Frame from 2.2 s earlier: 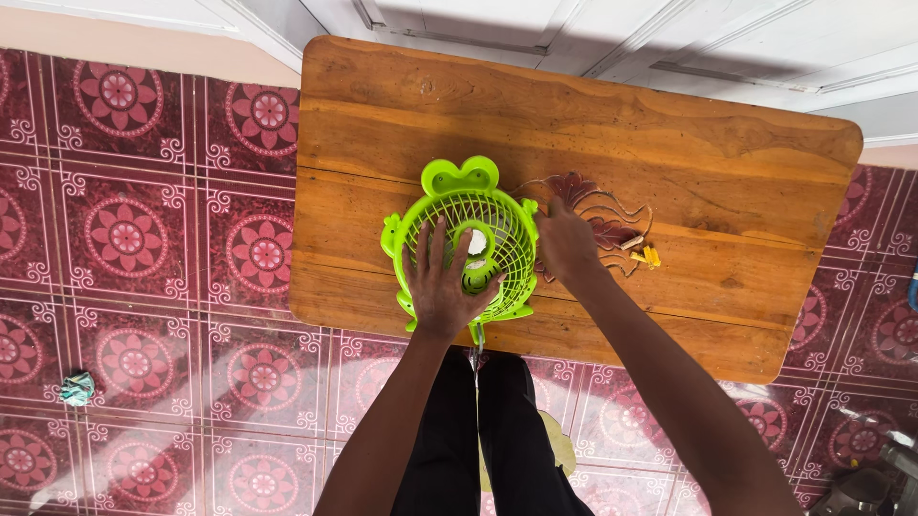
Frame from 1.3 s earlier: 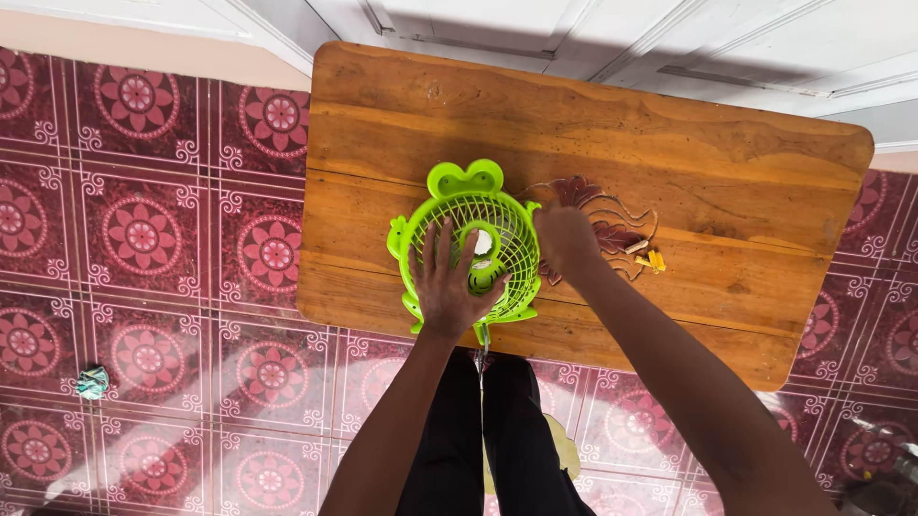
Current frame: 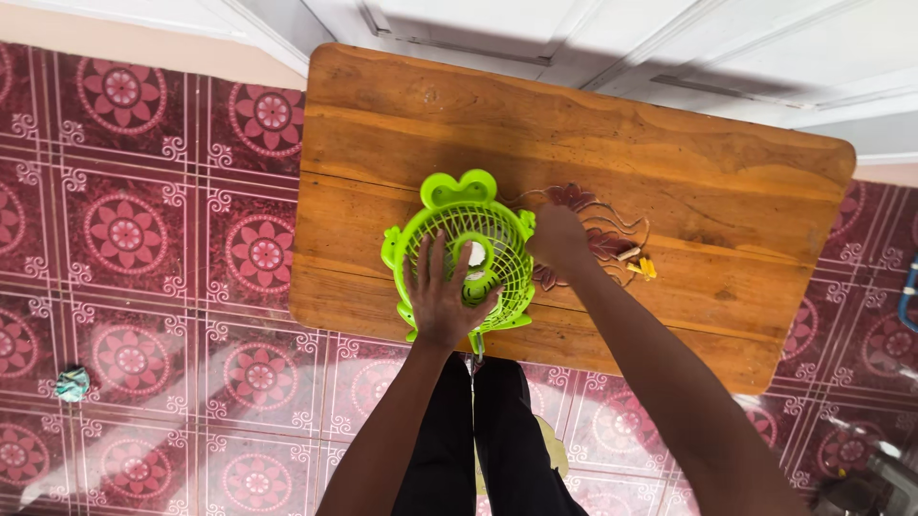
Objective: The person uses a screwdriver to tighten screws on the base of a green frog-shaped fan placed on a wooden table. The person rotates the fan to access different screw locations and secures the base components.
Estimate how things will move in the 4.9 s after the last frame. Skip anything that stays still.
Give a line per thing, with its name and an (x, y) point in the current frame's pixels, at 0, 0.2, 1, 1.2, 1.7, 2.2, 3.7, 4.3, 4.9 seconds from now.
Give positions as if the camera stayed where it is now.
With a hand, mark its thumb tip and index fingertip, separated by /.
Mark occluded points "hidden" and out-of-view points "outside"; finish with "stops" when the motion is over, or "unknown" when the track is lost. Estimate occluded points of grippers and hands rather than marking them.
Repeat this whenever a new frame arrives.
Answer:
green frog-shaped fan: (462, 265) (460, 269) (463, 271) (464, 270) (464, 266) (465, 268) (471, 261) (481, 263) (501, 272)
small black screwdriver: hidden hidden hidden (545, 242) hidden hidden (583, 212) (569, 227) (580, 193)
left hand: (499, 288)/(471, 243) (498, 288)/(470, 243) (500, 288)/(472, 246) (501, 286)/(473, 244) (501, 286)/(472, 242) (503, 288)/(474, 244) (504, 286)/(477, 240) (507, 297)/(497, 247) (526, 311)/(527, 260)
right hand: (536, 237)/(540, 226) (532, 251)/(531, 243) (530, 238)/(532, 233) (540, 224)/(540, 237) (528, 251)/(538, 235) (535, 243)/(540, 232) (584, 217)/(576, 217) (557, 236)/(565, 231) (567, 199)/(570, 191)

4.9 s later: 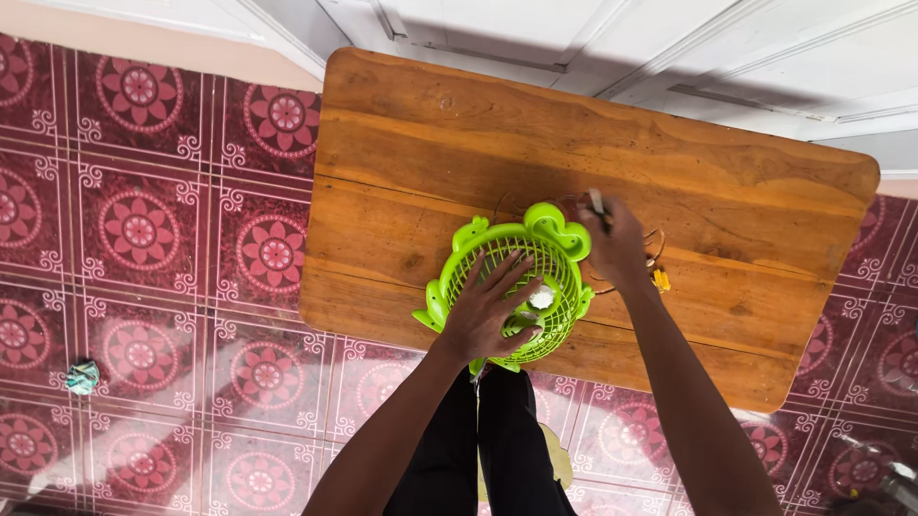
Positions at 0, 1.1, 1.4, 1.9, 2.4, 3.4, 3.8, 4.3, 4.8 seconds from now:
small black screwdriver: (600, 209) (492, 230) (493, 228) (491, 229) (496, 225) (496, 223) (497, 220) (509, 249) (508, 248)
left hand: (537, 330)/(541, 278) (484, 247)/(482, 231) (483, 246)/(482, 230) (481, 246)/(481, 231) (482, 244)/(483, 230) (479, 246)/(479, 234) stops
right hand: (586, 215)/(589, 206) (497, 241)/(500, 231) (496, 240)/(504, 232) (491, 241)/(500, 230) (490, 240)/(500, 232) (487, 241)/(493, 224) (483, 238)/(502, 223) (505, 254)/(502, 246) (501, 253)/(501, 246)

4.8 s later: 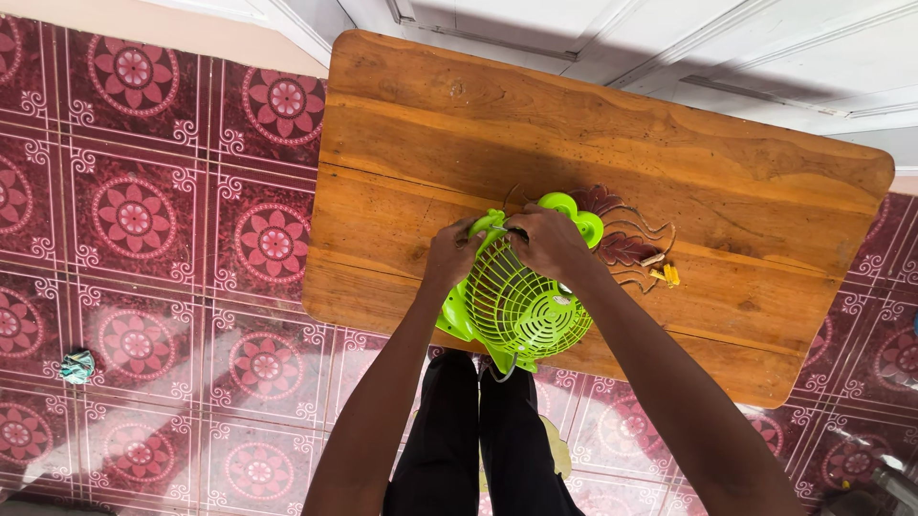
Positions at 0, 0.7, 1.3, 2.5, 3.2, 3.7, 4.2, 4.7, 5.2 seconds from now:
right hand: (509, 237)/(508, 230) (511, 236)/(511, 229) (501, 228)/(516, 221) (502, 243)/(513, 230) (504, 243)/(504, 234) (489, 235)/(507, 222) (490, 223)/(494, 238) (509, 244)/(508, 236) (506, 215)/(511, 215)

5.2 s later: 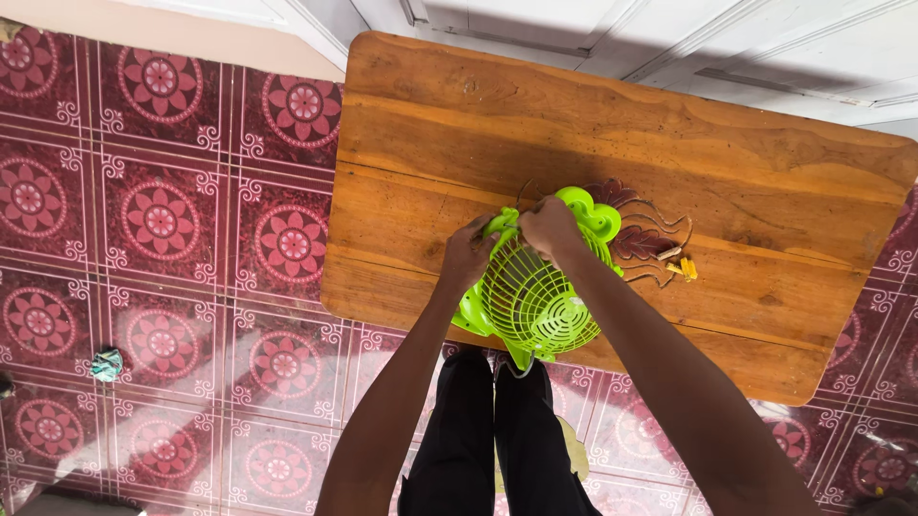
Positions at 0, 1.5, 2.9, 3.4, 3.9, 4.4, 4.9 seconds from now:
green frog-shaped fan: (536, 284) (537, 286) (537, 293) (539, 290) (533, 289) (507, 279) (509, 254)
small black screwdriver: hidden hidden hidden hidden hidden (636, 221) (610, 236)
left hand: (497, 233)/(492, 214) (495, 239)/(493, 220) (497, 246)/(494, 227) (496, 244)/(493, 223) (491, 244)/(488, 228) (454, 234)/(455, 217) (447, 221)/(447, 204)
right hand: (523, 216)/(528, 217) (507, 246)/(518, 228) (512, 237)/(510, 244) (496, 247)/(510, 226) (508, 242)/(515, 252) (625, 229)/(632, 219) (599, 239)/(606, 233)

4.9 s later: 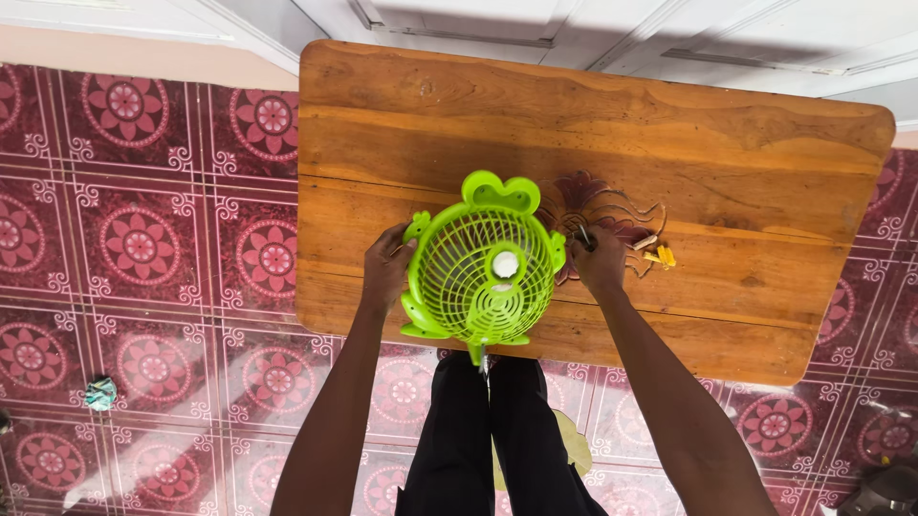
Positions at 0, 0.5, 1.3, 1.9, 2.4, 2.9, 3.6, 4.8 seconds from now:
green frog-shaped fan: (482, 269) (480, 276) (471, 251) (458, 267) (467, 266) stops
small black screwdriver: (585, 238) (609, 263) (527, 358) (547, 303) (560, 327) (557, 319) (558, 312) (546, 339)
left hand: (414, 242)/(413, 224) (404, 260)/(399, 243) (401, 283)/(391, 272) (455, 340)/(440, 321) (478, 340)/(473, 332) (479, 339)/(474, 331) (467, 336)/(467, 330) (510, 324)/(504, 310)
right hand: (574, 243)/(581, 235) (589, 267)/(592, 266) (506, 356)/(508, 344) (535, 309)/(533, 280) (539, 324)/(540, 319) (539, 316)/(540, 309) (529, 316)/(537, 316) (542, 338)/(540, 327)

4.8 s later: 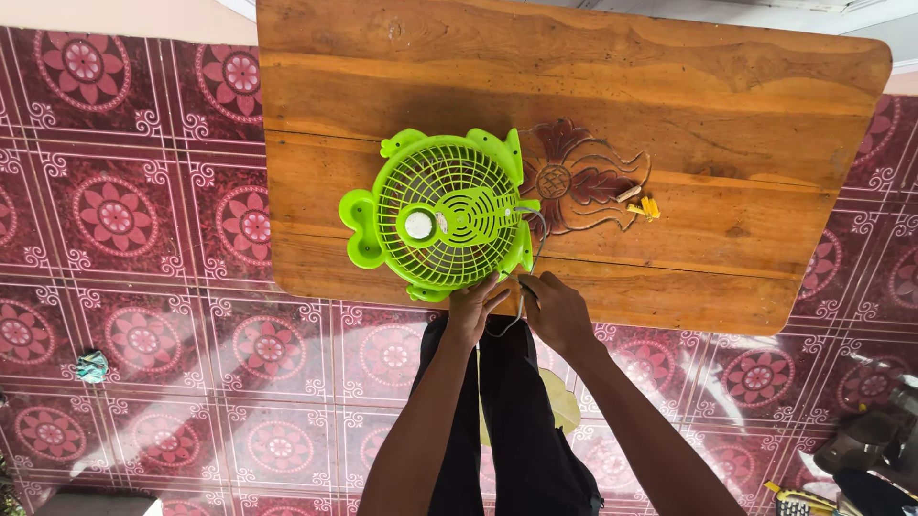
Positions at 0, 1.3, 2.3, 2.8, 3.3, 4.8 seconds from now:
green frog-shaped fan: (445, 214) (449, 213) (448, 217) (457, 210) (459, 204) (469, 204)
right hand: (524, 292)/(522, 280) (510, 279)/(519, 290) (515, 297)/(512, 284) (510, 280)/(525, 276) (520, 275)/(526, 291) (514, 280)/(527, 280)

